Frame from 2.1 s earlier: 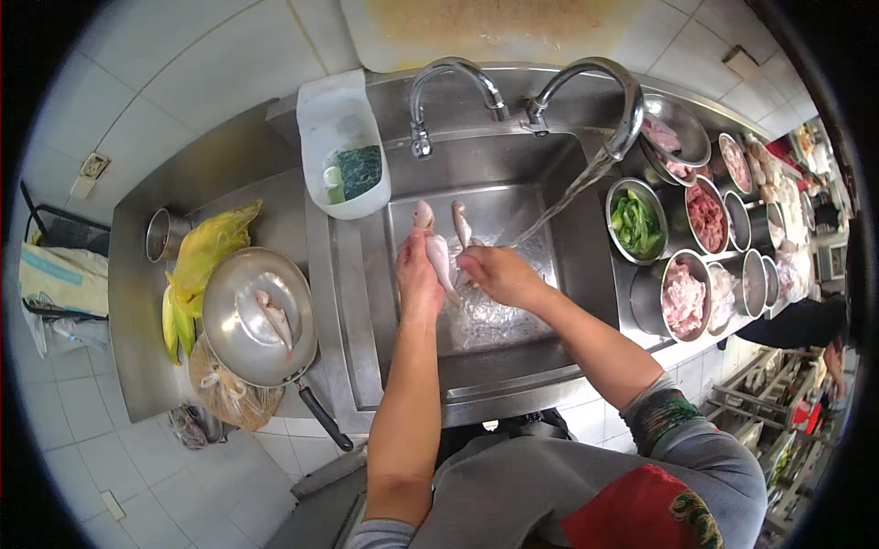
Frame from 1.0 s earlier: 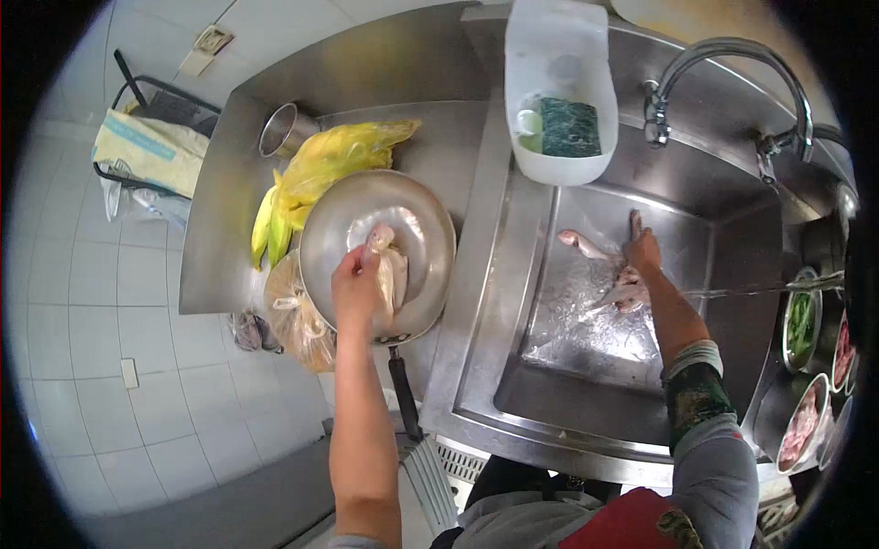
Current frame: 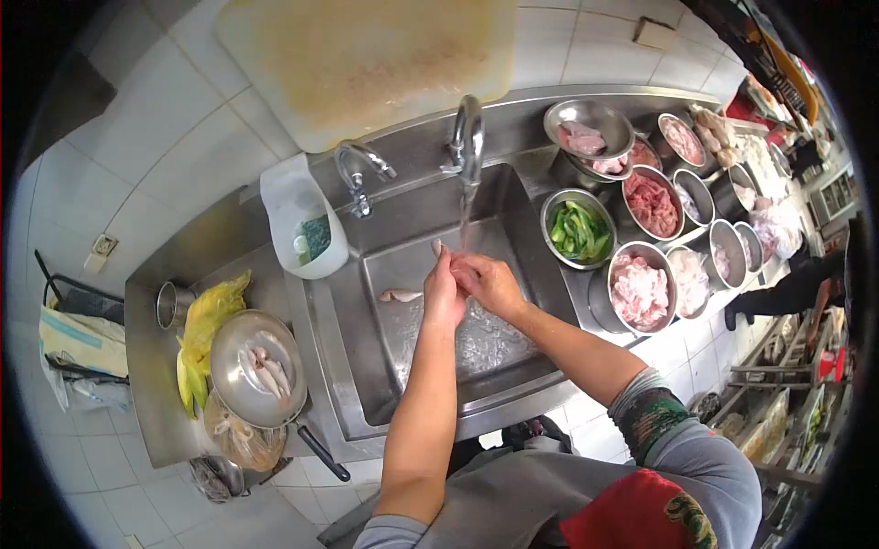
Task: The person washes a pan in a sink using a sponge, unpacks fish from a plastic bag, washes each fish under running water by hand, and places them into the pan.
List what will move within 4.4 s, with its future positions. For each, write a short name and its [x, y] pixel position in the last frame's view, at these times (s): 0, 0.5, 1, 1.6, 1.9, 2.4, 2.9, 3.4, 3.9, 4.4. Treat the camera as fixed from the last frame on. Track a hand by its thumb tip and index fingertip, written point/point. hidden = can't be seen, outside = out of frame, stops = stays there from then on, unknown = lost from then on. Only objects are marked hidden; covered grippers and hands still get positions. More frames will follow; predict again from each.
small pale pink fish: [445, 266] [472, 246] [442, 294] [381, 359] [340, 358] [333, 350] [247, 373] stops
small pale pink fish: [401, 295] [401, 295] [401, 295] [401, 295] [401, 295] [395, 291] [392, 286] [466, 268] [466, 261] [296, 349]
left hand: [442, 249]/[462, 253] [477, 232]/[479, 237] [444, 296]/[438, 290] [378, 366]/[363, 330] [340, 342]/[335, 316] [327, 354]/[329, 346] [246, 364]/[237, 360] [454, 244]/[475, 258] [460, 256]/[451, 256] [294, 339]/[285, 335]
right hand: [458, 276]/[457, 264] [488, 261]/[495, 255] [512, 282]/[515, 286] [440, 255]/[445, 262] [431, 263]/[436, 271] [396, 299]/[396, 283] [391, 282]/[388, 281] [465, 256]/[462, 266] [474, 260]/[476, 271] [454, 296]/[456, 297]

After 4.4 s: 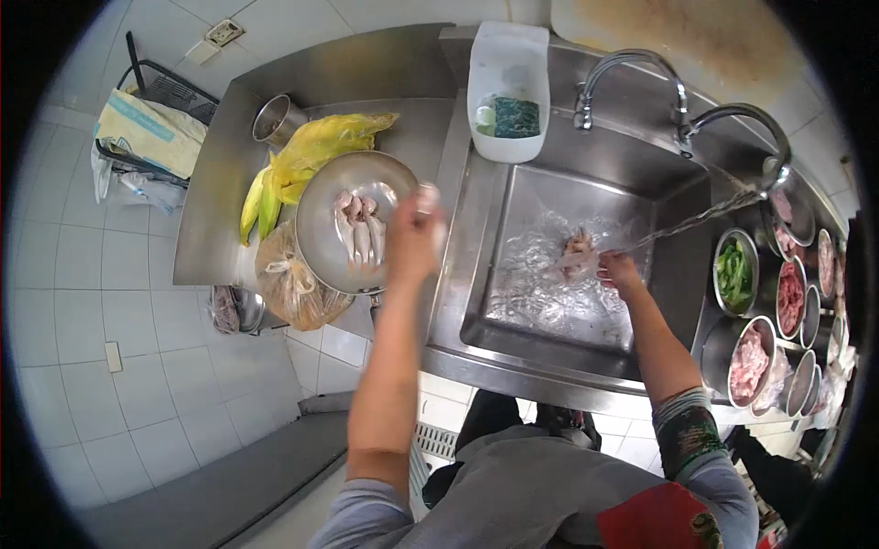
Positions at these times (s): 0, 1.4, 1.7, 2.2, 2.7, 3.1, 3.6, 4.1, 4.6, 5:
small pale pink fish: [434, 222] [394, 208] stops
small pale pink fish: hidden hidden hidden hidden [548, 245] [505, 256] [565, 267] [634, 231] [632, 251] [578, 254]
small pale pink fish: hidden hidden hidden hidden [576, 248] [573, 252] [599, 262] [636, 260] [632, 270] [575, 263]
left hand: [440, 210]/[427, 201] [363, 215]/[363, 211] [365, 230]/[357, 226] [528, 264]/[520, 239] [557, 256]/[555, 254] [482, 221]/[533, 236] [580, 244]/[592, 242] [655, 230]/[657, 229] [646, 216]/[654, 225] [598, 253]/[590, 242]
right hand: [600, 255]/[598, 257] [439, 201]/[438, 208] [598, 240]/[594, 244] [584, 255]/[592, 261] [578, 249]/[580, 239] [575, 264]/[574, 247] [614, 266]/[600, 263] [659, 226]/[652, 223] [647, 221]/[645, 232] [630, 245]/[633, 247]

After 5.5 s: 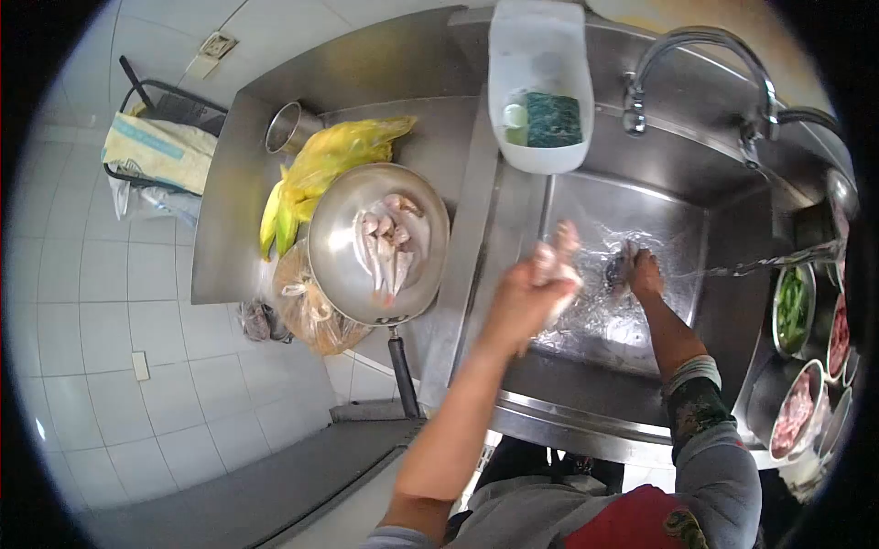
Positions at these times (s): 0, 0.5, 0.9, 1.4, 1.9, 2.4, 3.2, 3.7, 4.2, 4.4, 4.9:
small pale pink fish: [551, 281] [341, 241] [355, 258] [355, 258] [355, 258] hidden hidden hidden hidden hidden hidden
small pale pink fish: [566, 269] [359, 246] [371, 254] [371, 254] [371, 254] hidden hidden hidden hidden hidden hidden
small pale pink fish: [628, 266] [629, 283] [645, 273] [691, 266] [629, 294] [390, 263] hidden hidden hidden hidden hidden
small pale pink fish: hidden hidden hidden hidden [654, 304] [620, 286] [725, 278] [743, 295] [753, 296] [752, 307] hidden
left hand: [567, 283]/[559, 274] [354, 242]/[349, 242] [548, 242]/[538, 230] [693, 239]/[700, 251] [657, 298]/[634, 289] [387, 233]/[384, 232] [709, 234]/[725, 239] [749, 249]/[747, 266] [759, 255]/[752, 266] [757, 270]/[746, 268] [819, 436]/[827, 390]
right hand: [627, 253]/[641, 256] [626, 269]/[629, 268] [644, 268]/[639, 259] [701, 284]/[708, 283] [661, 309]/[658, 302] [618, 290]/[619, 287] [730, 275]/[740, 248] [751, 297]/[751, 294] [752, 295]/[748, 294] [762, 308]/[762, 308] unknown

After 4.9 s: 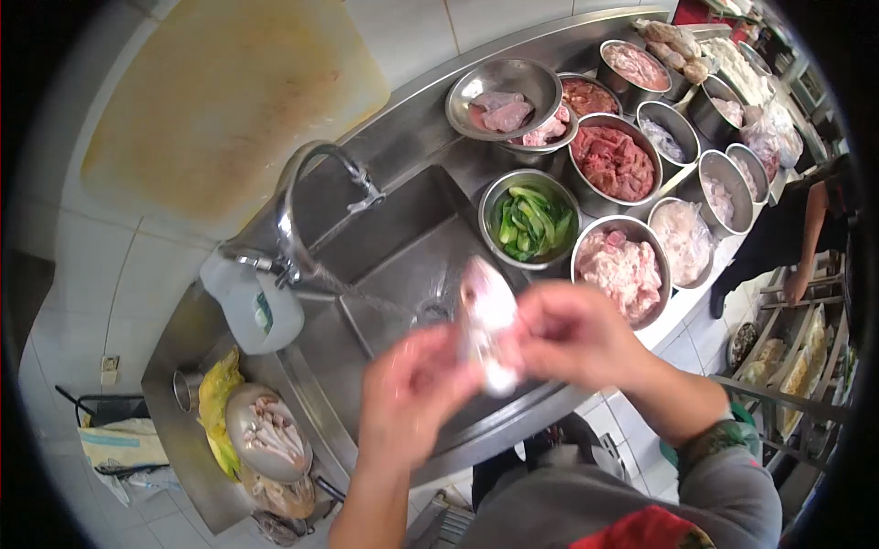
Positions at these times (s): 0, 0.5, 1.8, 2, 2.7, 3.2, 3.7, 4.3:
steel frying pan with black handle: [268, 434] [268, 434] [268, 434] [268, 434] [267, 440] [291, 465] [437, 363] [398, 359]
small pale pink fish: [490, 325] [505, 407] [330, 397] [268, 440] [268, 447] [268, 447] [268, 447] hidden
left hand: [476, 372]/[460, 328] [492, 449]/[468, 375] [321, 396]/[320, 392] [264, 434]/[267, 431] [326, 497]/[329, 496] outside [460, 493]/[450, 487] [451, 484]/[441, 483]
right hand: [513, 356]/[505, 344] [556, 421]/[550, 407] [399, 286]/[400, 296] [396, 297]/[399, 306] [385, 308]/[386, 314] [351, 322]/[348, 320] [393, 305]/[388, 296] [377, 388]/[385, 314]

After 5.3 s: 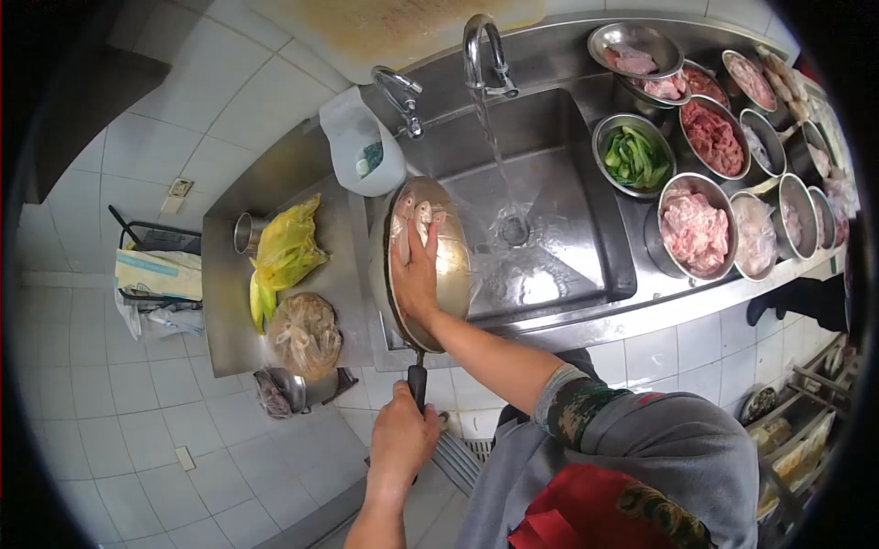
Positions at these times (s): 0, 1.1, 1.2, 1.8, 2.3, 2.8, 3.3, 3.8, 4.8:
steel frying pan with black handle: [429, 265] [312, 322] [301, 333] [317, 317] [315, 301] [315, 301] [315, 301] [315, 301] hidden
left hand: [429, 408]/[408, 398] [359, 433]/[353, 433] [355, 430]/[350, 431] [346, 399]/[346, 399] [315, 360]/[310, 353] [345, 291]/[341, 280] [360, 257]/[350, 256] [350, 262]/[349, 255] [499, 118]/[522, 126]
right hand: [393, 247]/[412, 217] [304, 308]/[301, 276] [302, 287]/[296, 273] [335, 276]/[337, 271] [320, 261]/[323, 256] [359, 240]/[364, 237] [506, 142]/[498, 151] [520, 145]/[519, 151] [513, 132]/[522, 141]

